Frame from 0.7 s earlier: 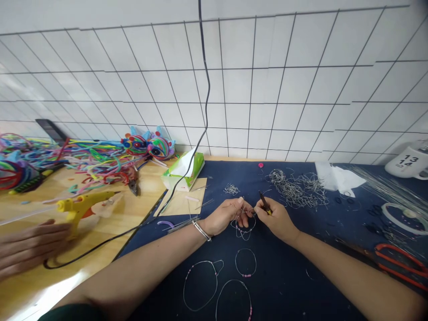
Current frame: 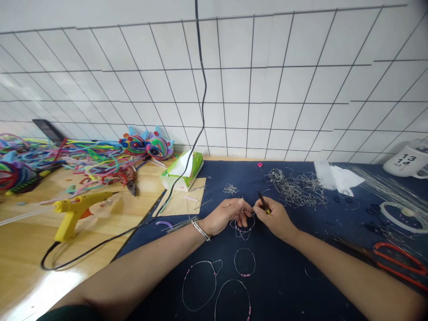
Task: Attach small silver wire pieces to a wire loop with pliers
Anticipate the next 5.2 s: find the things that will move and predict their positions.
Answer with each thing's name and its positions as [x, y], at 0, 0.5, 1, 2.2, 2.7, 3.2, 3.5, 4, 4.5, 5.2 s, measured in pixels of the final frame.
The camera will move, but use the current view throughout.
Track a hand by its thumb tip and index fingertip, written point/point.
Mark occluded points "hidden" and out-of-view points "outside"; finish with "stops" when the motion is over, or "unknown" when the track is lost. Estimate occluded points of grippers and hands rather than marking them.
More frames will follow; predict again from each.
small dark pliers: [264, 204] [264, 203] [264, 202] [266, 202] [278, 192] [276, 191] [276, 191] [275, 190] [270, 195] [262, 205]
silver wire loop with small attached loops: [243, 224] [244, 223] [244, 223] [245, 222] [254, 202] [255, 203] [254, 202] [253, 202] [251, 205] [244, 224]
left hand: [244, 200]/[252, 212] [246, 203]/[252, 212] [246, 204]/[252, 212] [244, 202]/[251, 210] [251, 215]/[252, 198] [252, 216]/[252, 198] [252, 216]/[253, 199] [249, 214]/[253, 199] [244, 200]/[252, 202] [249, 208]/[252, 208]
right hand: [258, 208]/[257, 211] [258, 208]/[257, 210] [257, 207]/[257, 210] [258, 207]/[259, 209] [269, 195]/[267, 199] [268, 195]/[268, 199] [268, 196]/[267, 199] [268, 196]/[267, 199] [264, 200]/[263, 204] [256, 210]/[257, 214]

